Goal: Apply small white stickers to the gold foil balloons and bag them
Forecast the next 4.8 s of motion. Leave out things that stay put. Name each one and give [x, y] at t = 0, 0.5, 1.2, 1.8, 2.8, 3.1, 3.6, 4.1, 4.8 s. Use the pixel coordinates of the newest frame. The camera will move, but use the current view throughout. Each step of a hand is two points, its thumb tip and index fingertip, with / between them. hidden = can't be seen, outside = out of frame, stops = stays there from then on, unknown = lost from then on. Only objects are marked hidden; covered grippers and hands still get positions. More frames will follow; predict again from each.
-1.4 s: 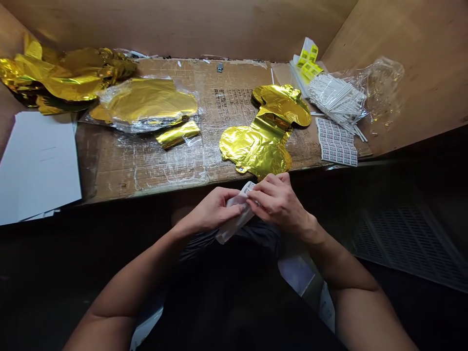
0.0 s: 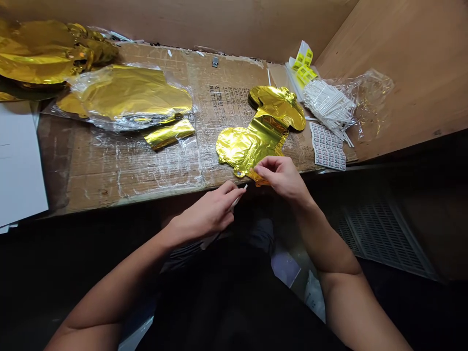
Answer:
narrow white sticker strip: [235, 201] hidden hidden hidden [230, 220] [235, 214] [238, 212] [239, 219] hidden
left hand: [228, 211]/[249, 192] [228, 202]/[247, 186] [224, 207]/[248, 192] [224, 199]/[247, 181] [245, 211]/[245, 209] [244, 210]/[237, 215] [240, 218]/[253, 196] [244, 226]/[255, 214] [227, 195]/[245, 178]
right hand: [252, 168]/[256, 175] [246, 162]/[251, 169] [248, 163]/[254, 170] [296, 84]/[297, 106] [249, 201]/[248, 200] [249, 202]/[249, 209] [273, 184]/[272, 193] [259, 197]/[253, 194] [244, 159]/[248, 169]

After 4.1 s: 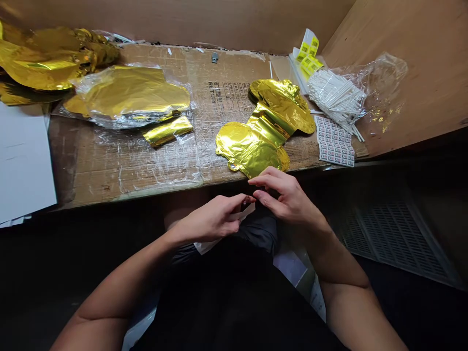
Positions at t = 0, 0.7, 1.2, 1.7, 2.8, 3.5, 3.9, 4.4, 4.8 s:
white CE sticker sheet: [335, 141] [335, 141] [335, 141] hidden [329, 141] [347, 147] [326, 192] [293, 187] [271, 223]
left hand: [241, 223]/[253, 211] [226, 192]/[244, 175] [231, 202]/[249, 194] [250, 192]/[248, 192] [234, 166]/[240, 161] [249, 167]/[246, 156] [307, 196]/[305, 172] [269, 202]/[266, 200] [267, 230]/[257, 185]
right hand: [256, 193]/[250, 190] [244, 156]/[248, 165] [247, 157]/[252, 166] [267, 109]/[273, 113] [352, 148]/[347, 154] [376, 145]/[367, 153] [359, 196]/[341, 195] [313, 208]/[305, 192] [282, 220]/[276, 228]

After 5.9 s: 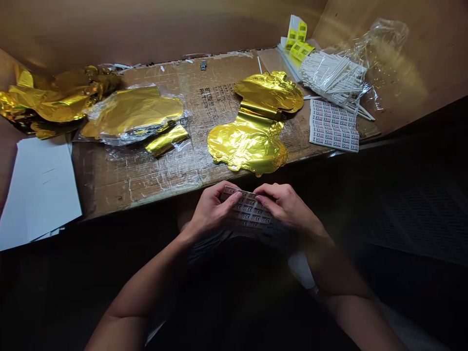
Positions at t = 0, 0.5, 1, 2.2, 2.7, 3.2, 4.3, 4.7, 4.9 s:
white CE sticker sheet: [247, 210] [249, 213] [246, 207] [241, 213] [242, 217] [242, 218] [235, 203] [233, 197] [229, 204]
left hand: [242, 193]/[239, 198] [234, 190]/[233, 194] [232, 186]/[234, 192] [228, 183]/[231, 189] [229, 181]/[232, 191] [230, 181]/[227, 198] [236, 184]/[237, 185] [234, 177]/[234, 179] [236, 177]/[237, 177]
right hand: [257, 196]/[251, 198] [252, 193]/[249, 194] [247, 187]/[240, 183] [241, 189]/[238, 190] [243, 188]/[240, 184] [238, 184]/[235, 187] [243, 145]/[252, 147] [244, 151]/[253, 158] [244, 145]/[255, 152]

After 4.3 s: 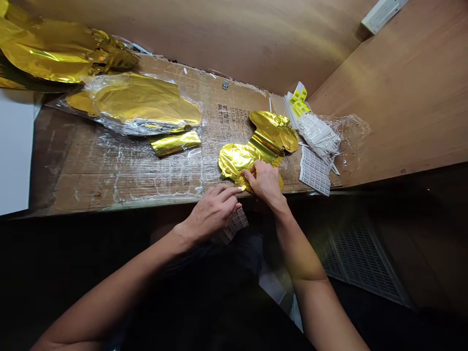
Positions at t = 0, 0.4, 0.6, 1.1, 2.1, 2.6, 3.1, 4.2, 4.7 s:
white CE sticker sheet: [234, 223] [230, 216] [223, 222] [240, 213] [224, 224] [222, 225] [230, 223] [235, 219] hidden
left hand: [240, 205]/[238, 205] [236, 196]/[234, 198] [236, 196]/[235, 196] [228, 180]/[233, 183] [236, 194]/[235, 195] [234, 197]/[233, 198] [236, 193]/[232, 198] [229, 185]/[226, 193] [234, 206]/[233, 206]
right hand: [247, 168]/[254, 172] [248, 173]/[254, 181] [251, 169]/[258, 177] [268, 147]/[269, 150] [242, 178]/[248, 181] [249, 175]/[254, 183] [307, 113]/[300, 123] [249, 197]/[247, 199] [242, 178]/[247, 181]

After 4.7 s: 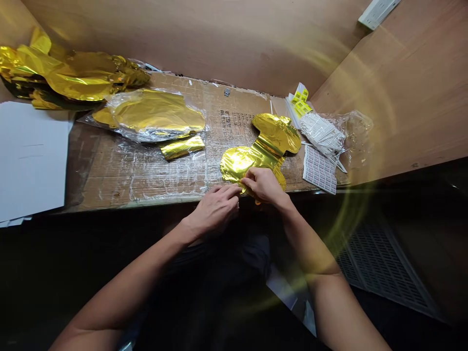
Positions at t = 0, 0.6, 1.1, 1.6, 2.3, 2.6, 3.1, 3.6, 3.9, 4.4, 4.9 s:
white CE sticker sheet: hidden hidden [228, 221] [228, 221] [237, 213] [236, 215] [233, 217] [230, 217] [228, 218] [230, 220] [232, 221]
left hand: [237, 205]/[236, 204] [236, 207]/[232, 206] [236, 206]/[234, 207] [239, 205]/[232, 207] [230, 183]/[227, 190] [230, 181]/[226, 190] [227, 184]/[222, 192] [223, 185]/[219, 193] [220, 185]/[215, 194] [235, 207]/[235, 206] [231, 197]/[233, 198]
right hand: [245, 178]/[250, 181] [254, 170]/[259, 179] [252, 190]/[256, 182] [253, 176]/[260, 183] [247, 197]/[242, 194] [256, 195]/[248, 191] [251, 198]/[246, 194] [247, 194]/[242, 188] [248, 199]/[247, 200] [248, 175]/[252, 179] [247, 189]/[247, 192]

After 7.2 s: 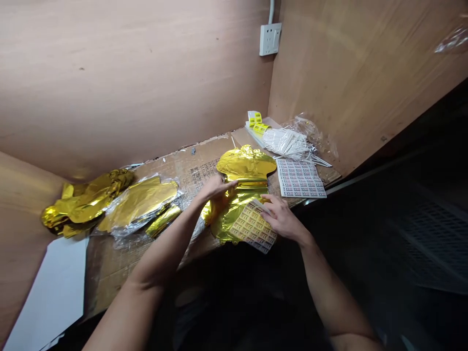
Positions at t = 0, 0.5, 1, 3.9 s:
white CE sticker sheet: [254, 227] [238, 227] [238, 228] hidden
stack of gold foil balloons: [240, 190] [240, 185] [241, 182] [61, 204]
left hand: [238, 182]/[226, 186] [241, 185]/[233, 182] [247, 179]/[242, 176] [135, 199]/[134, 205]
right hand: [261, 214]/[257, 215] [245, 211]/[240, 210] [245, 211]/[240, 210] unknown

